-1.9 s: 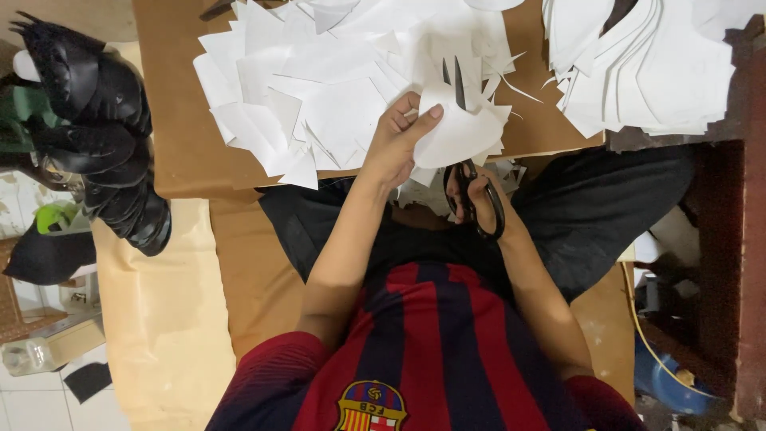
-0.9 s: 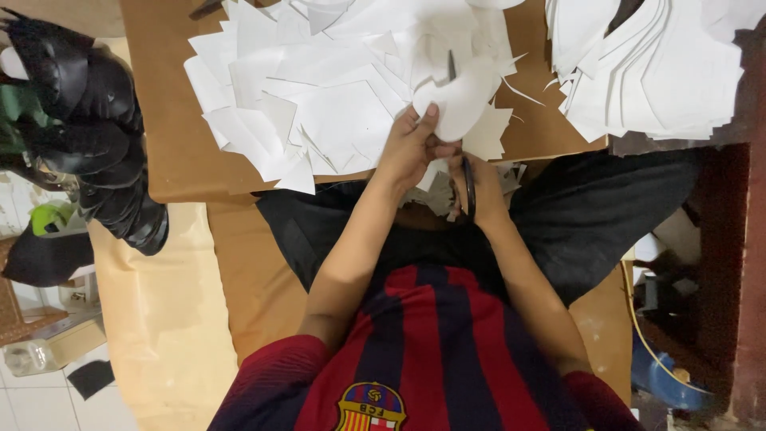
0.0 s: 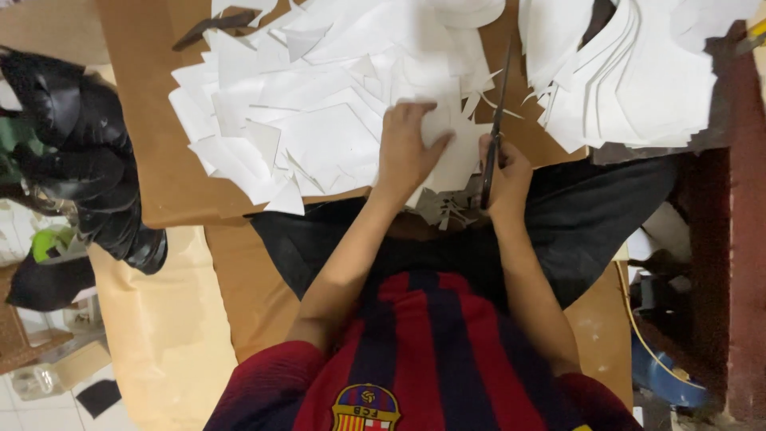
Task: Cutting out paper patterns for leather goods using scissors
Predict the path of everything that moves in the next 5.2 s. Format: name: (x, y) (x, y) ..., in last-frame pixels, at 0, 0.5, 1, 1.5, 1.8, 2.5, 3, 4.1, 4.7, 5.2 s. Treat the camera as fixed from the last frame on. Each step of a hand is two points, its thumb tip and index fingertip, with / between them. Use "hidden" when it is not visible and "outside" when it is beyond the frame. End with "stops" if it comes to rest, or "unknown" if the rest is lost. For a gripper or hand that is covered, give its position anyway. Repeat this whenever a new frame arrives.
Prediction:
large black scissors: (496, 129) (502, 144) (502, 118) (472, 165) (461, 174) (465, 171) (463, 171) (474, 162) (454, 167) (455, 163)
white paper pattern piece: (433, 132) (434, 128) (426, 148) (392, 121) (413, 127) (419, 129) (418, 126) (426, 137) (408, 116) (402, 124)
left hand: (450, 136)/(434, 104) (419, 139)/(429, 133) (429, 169)/(401, 128) (393, 126)/(385, 112) (412, 143)/(406, 142) (424, 143)/(422, 134) (420, 141)/(418, 132) (425, 141)/(417, 139) (445, 144)/(438, 128) (431, 137)/(422, 121)
right hand: (485, 133)/(482, 164) (482, 152)/(473, 171) (450, 139)/(467, 166) (480, 180)/(448, 193) (460, 216)/(447, 179) (468, 206)/(451, 232) (450, 204)/(458, 234) (489, 207)/(462, 216) (453, 211)/(449, 216) (445, 197)/(455, 161)

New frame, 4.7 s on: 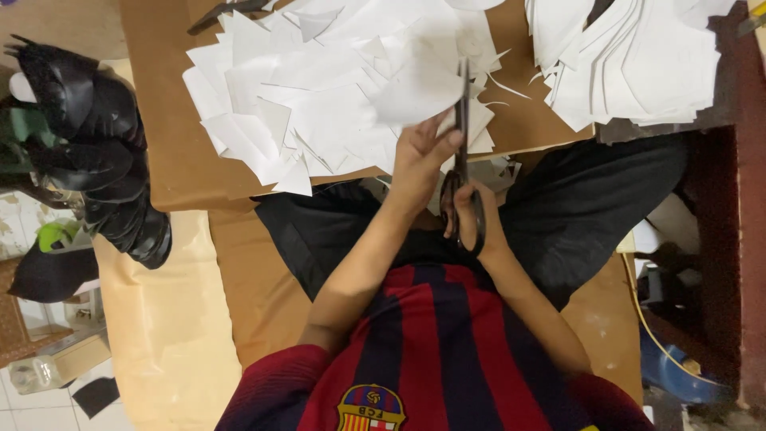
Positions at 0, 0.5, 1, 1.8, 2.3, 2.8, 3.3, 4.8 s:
white paper pattern piece: (416, 96) (410, 103) (406, 89) (398, 76) (405, 94) (410, 99) stops
left hand: (453, 123)/(445, 108) (439, 113)/(430, 101) (437, 96)/(417, 88) (429, 105)/(403, 85) (434, 119)/(418, 89) (444, 135)/(412, 102) (437, 131)/(415, 97) (414, 126)/(415, 118)
right hand: (461, 192)/(457, 200) (453, 178)/(462, 146) (459, 192)/(446, 200) (451, 193)/(457, 217) (464, 206)/(453, 206) (463, 203)/(453, 158) (448, 195)/(463, 218) (457, 192)/(447, 187)

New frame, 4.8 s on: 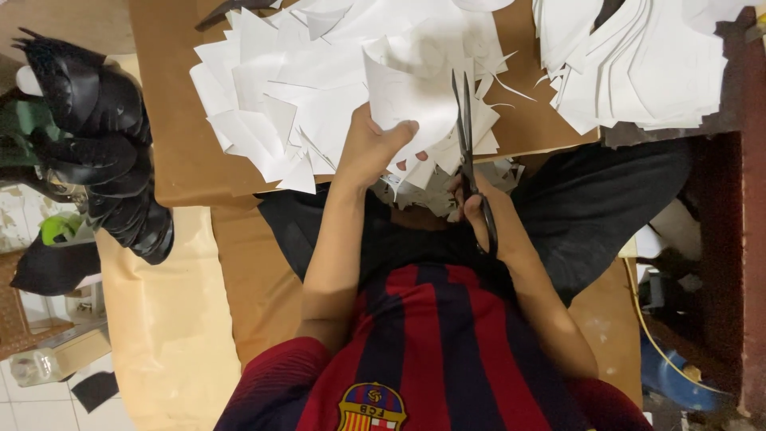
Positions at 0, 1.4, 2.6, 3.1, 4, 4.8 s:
large black scissors: (467, 162) (468, 159) (462, 160) (470, 149) (475, 144) (460, 154)
white paper pattern piece: (413, 98) (425, 87) (418, 95) (427, 107) (427, 107) (411, 97)
left hand: (419, 124)/(420, 116) (446, 99)/(406, 89) (436, 109)/(412, 86) (439, 128)/(420, 91) (432, 132)/(423, 105) (449, 106)/(409, 85)
right hand: (461, 191)/(450, 185) (464, 188)/(453, 202) (452, 188)/(459, 214) (459, 172)/(459, 153) (492, 179)/(470, 199) (455, 182)/(445, 200)

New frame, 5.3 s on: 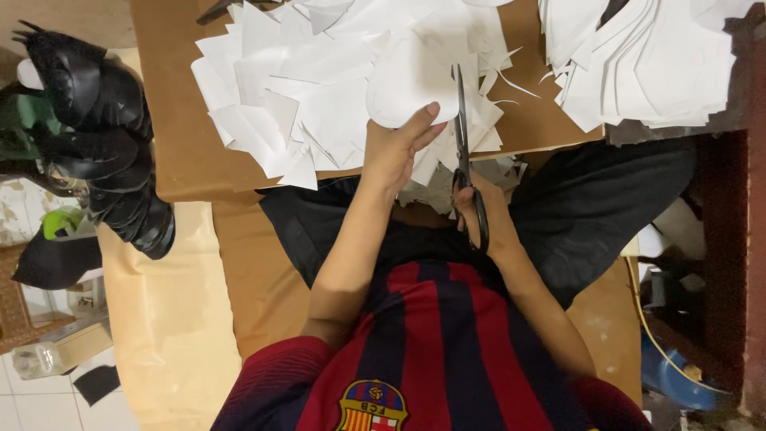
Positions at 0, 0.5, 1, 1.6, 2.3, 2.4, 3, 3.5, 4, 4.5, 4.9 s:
large black scissors: (464, 156) (462, 164) (466, 161) (466, 161) (459, 176) (453, 183) (454, 182) (455, 183) (458, 183) (470, 174) (469, 173)
white paper pattern piece: (412, 84) (408, 81) (425, 95) (426, 101) (406, 79) (416, 75) (443, 93) (445, 94) (445, 103) stops
left hand: (441, 107)/(414, 88) (429, 104)/(408, 86) (445, 121)/(426, 103) (448, 128)/(430, 107) (404, 109)/(366, 39) (405, 111)/(390, 58) (422, 140)/(424, 87) (423, 140)/(423, 89) (424, 132)/(422, 96) (426, 121)/(413, 99) (433, 120)/(419, 91)
right hand: (457, 193)/(447, 199) (455, 188)/(462, 220) (462, 183)/(457, 209) (453, 187)/(459, 209) (464, 217)/(448, 210) (461, 221)/(444, 214) (459, 226)/(448, 208) (456, 229)/(446, 208) (486, 225)/(453, 224) (504, 202)/(459, 223) (484, 217)/(459, 224)

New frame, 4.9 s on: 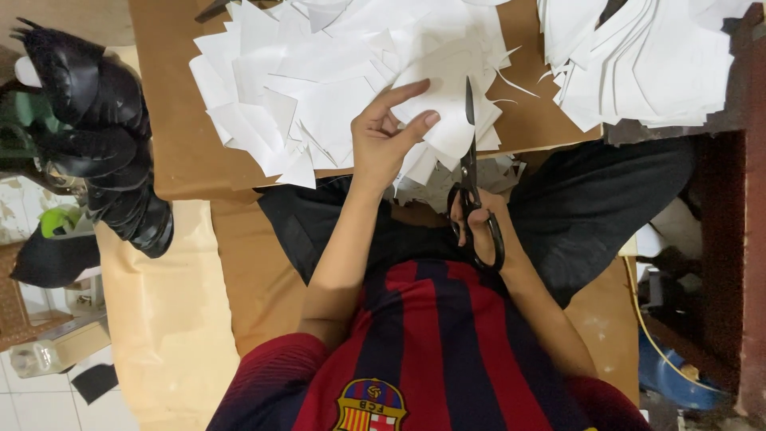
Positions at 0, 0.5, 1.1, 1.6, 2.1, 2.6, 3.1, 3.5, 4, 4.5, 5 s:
large black scissors: (469, 170) (472, 169) (472, 190) (473, 184) (473, 177) (502, 128) (502, 93) (497, 67) (500, 50) (487, 63) (506, 100)
white paper pattern piece: (440, 102) (446, 112) (436, 145) (456, 148) (486, 136) (455, 114) (437, 92) (442, 40) outside outside outside
left hand: (433, 117)/(419, 87) (440, 128)/(426, 96) (444, 113)/(434, 111) (443, 112)/(436, 110) (456, 118)/(453, 121) (419, 100)/(419, 108) (427, 113)/(425, 101) (438, 55)/(434, 46) outside (411, 85)/(416, 64) (384, 122)/(349, 74)
right hand: (484, 214)/(459, 221) (470, 202)/(455, 213) (492, 222)/(464, 222) (498, 209)/(460, 213) (481, 189)/(456, 206) (470, 148)/(472, 191) (458, 103)/(476, 108) (468, 83)/(486, 96) (470, 87)/(486, 90) (467, 90)/(485, 92) (476, 106)/(486, 115)

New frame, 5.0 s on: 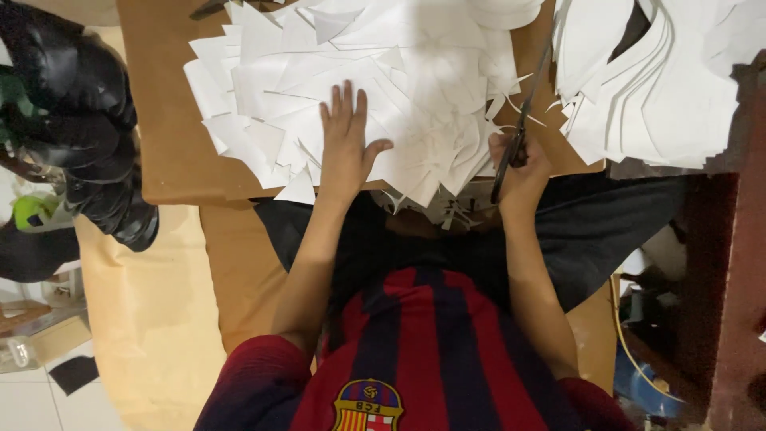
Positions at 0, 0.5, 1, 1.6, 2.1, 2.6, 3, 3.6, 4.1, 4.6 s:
large black scissors: (521, 129) (505, 121) (510, 137) (555, 144) (478, 211) (483, 207) (484, 203) (491, 194) (484, 188) (462, 179)
long white paper sheet: (359, 126) (419, 105) (427, 133) (448, 185) (425, 188) (436, 187) (436, 188) (433, 192) (395, 143) (405, 154)
left hand: (396, 140)/(364, 91) (448, 127)/(455, 93) (452, 136)/(437, 135) (452, 169)/(445, 156) (436, 169)/(430, 150) (443, 172)/(438, 156) (446, 169)/(439, 150) (446, 181)/(442, 152) (414, 142)/(421, 129) (457, 156)/(441, 136)
right hand: (490, 133)/(499, 141) (461, 132)/(475, 109) (464, 146)/(484, 139) (499, 150)/(519, 161) (477, 255)/(454, 226) (475, 242)/(462, 236) (475, 236)/(467, 244) (490, 231)/(466, 249) (498, 223)/(457, 238) (463, 200)/(448, 213)

